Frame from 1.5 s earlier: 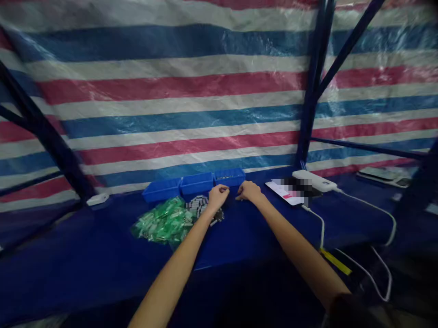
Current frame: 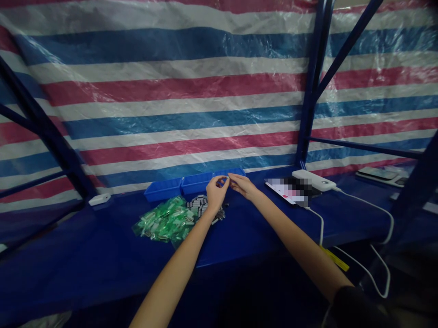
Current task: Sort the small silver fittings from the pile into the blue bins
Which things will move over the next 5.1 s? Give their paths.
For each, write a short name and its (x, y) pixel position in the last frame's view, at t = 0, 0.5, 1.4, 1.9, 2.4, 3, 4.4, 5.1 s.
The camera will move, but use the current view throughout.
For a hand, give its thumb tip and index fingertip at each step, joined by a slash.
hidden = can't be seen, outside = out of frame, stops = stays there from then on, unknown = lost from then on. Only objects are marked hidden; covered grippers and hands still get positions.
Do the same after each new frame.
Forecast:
small silver fitting: hidden hidden (227, 201) (226, 202) (227, 184) (225, 180) hidden hidden
left hand: (228, 179)/(227, 178) (224, 177)/(225, 179) (209, 178)/(214, 178) (210, 180)/(214, 180) (220, 182)/(224, 183) (223, 180)/(228, 188) (208, 180)/(213, 180) (221, 188)/(223, 187)
right hand: (228, 176)/(227, 176) (226, 178)/(224, 178) (229, 178)/(228, 174) (227, 205)/(224, 203) (227, 185)/(225, 188) (225, 180)/(224, 180) (222, 208)/(217, 204) (225, 199)/(223, 197)

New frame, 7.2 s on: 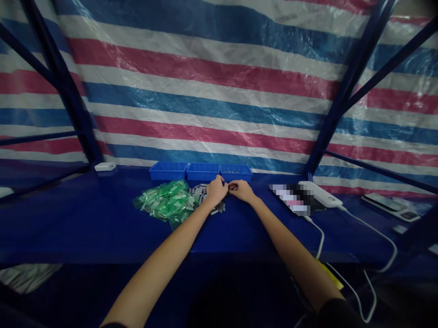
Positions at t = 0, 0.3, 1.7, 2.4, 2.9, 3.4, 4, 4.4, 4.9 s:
small silver fitting: (229, 189) (229, 179) (235, 171) hidden hidden hidden hidden hidden hidden
left hand: (225, 183)/(223, 181) (228, 180)/(227, 186) (222, 176)/(226, 178) (224, 177)/(228, 180) (223, 178)/(226, 180) (224, 176)/(226, 181) (230, 174)/(232, 177) (228, 175)/(229, 179) (215, 171)/(218, 172)
right hand: (230, 192)/(226, 188) (230, 184)/(228, 177) (237, 172)/(237, 167) (226, 196)/(224, 195) (227, 192)/(224, 188) (232, 175)/(230, 174) (231, 173)/(228, 175) (230, 173)/(228, 175) (234, 174)/(233, 173)

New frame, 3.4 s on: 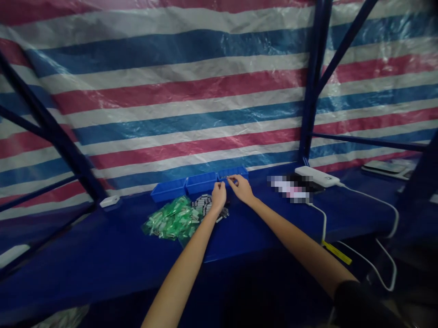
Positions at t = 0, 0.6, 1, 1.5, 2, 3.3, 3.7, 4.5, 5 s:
small silver fitting: hidden hidden hidden hidden hidden hidden hidden (230, 191) (225, 182)
left hand: (222, 182)/(225, 186) (227, 180)/(229, 182) (225, 180)/(227, 184) (212, 180)/(215, 181) (214, 179)/(216, 180) (232, 195)/(232, 192) (228, 192)/(231, 190) (225, 189)/(226, 187) (224, 181)/(230, 185)
right hand: (229, 180)/(227, 179) (227, 178)/(225, 181) (226, 179)/(225, 181) (230, 179)/(230, 178) (228, 204)/(226, 199) (233, 181)/(234, 181) (232, 180)/(228, 174) (232, 193)/(229, 190) (226, 186)/(223, 180)

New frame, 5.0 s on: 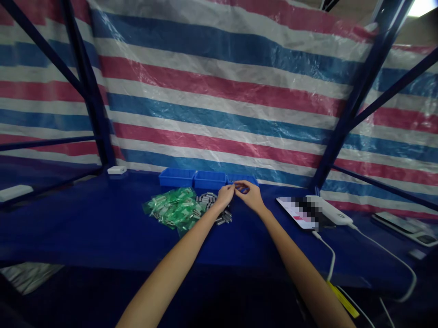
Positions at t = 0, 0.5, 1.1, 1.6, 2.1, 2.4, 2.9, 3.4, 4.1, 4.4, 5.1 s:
small silver fitting: hidden hidden hidden hidden (235, 199) (235, 187) (235, 184) (236, 183) hidden hidden hidden
small silver fitting: hidden hidden hidden hidden hidden hidden hidden hidden hidden (223, 202) (233, 187)
left hand: (234, 185)/(239, 191) (229, 182)/(234, 191) (222, 182)/(227, 186) (220, 179)/(227, 184) (230, 184)/(233, 190) (232, 184)/(234, 190) (233, 184)/(237, 188) (233, 183)/(236, 190) (218, 177)/(222, 180) (215, 176)/(220, 179) (231, 184)/(234, 192)
right hand: (236, 190)/(234, 183) (235, 186)/(233, 185) (242, 187)/(241, 188) (228, 207)/(226, 202) (236, 202)/(235, 199) (235, 188)/(235, 187) (236, 186)/(233, 185) (237, 184)/(235, 182) (234, 194)/(232, 187) (226, 206)/(222, 202) (234, 188)/(232, 189)

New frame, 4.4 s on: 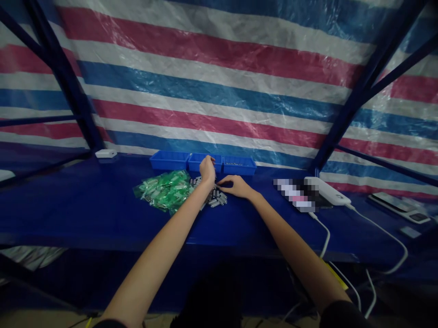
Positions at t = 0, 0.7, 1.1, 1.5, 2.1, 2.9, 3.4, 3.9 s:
small silver fitting: (217, 185) (228, 170) (219, 164) hidden hidden hidden hidden hidden
left hand: (209, 158)/(213, 161) (225, 167)/(229, 174) (202, 157)/(209, 159) (211, 160)/(216, 162) (221, 179)/(222, 179) (220, 162)/(224, 169) (208, 155)/(215, 164) (195, 155)/(202, 158)
right hand: (220, 189)/(216, 185) (228, 170)/(226, 171) (218, 161)/(217, 165) (212, 179)/(210, 176) (223, 185)/(218, 181) (224, 165)/(225, 159) (227, 162)/(225, 165) (212, 177)/(211, 163)

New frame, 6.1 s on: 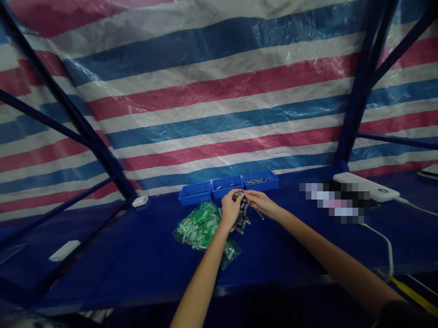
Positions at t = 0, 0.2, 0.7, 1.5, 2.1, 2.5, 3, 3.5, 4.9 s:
small silver fitting: hidden hidden hidden hidden hidden (251, 203) (253, 204) (248, 199) (245, 193)
left hand: (243, 193)/(244, 192) (237, 193)/(237, 192) (233, 203)/(231, 201) (233, 200)/(235, 196) (247, 199)/(247, 200) (241, 201)/(243, 200) (241, 201)/(243, 200) (244, 199)/(244, 201) (243, 194)/(242, 202)
right hand: (243, 195)/(242, 193) (245, 191)/(243, 195) (243, 196)/(240, 189) (255, 209)/(251, 205) (249, 195)/(246, 193) (252, 207)/(250, 202) (250, 209)/(251, 204) (249, 200)/(250, 197) (246, 192)/(244, 194)

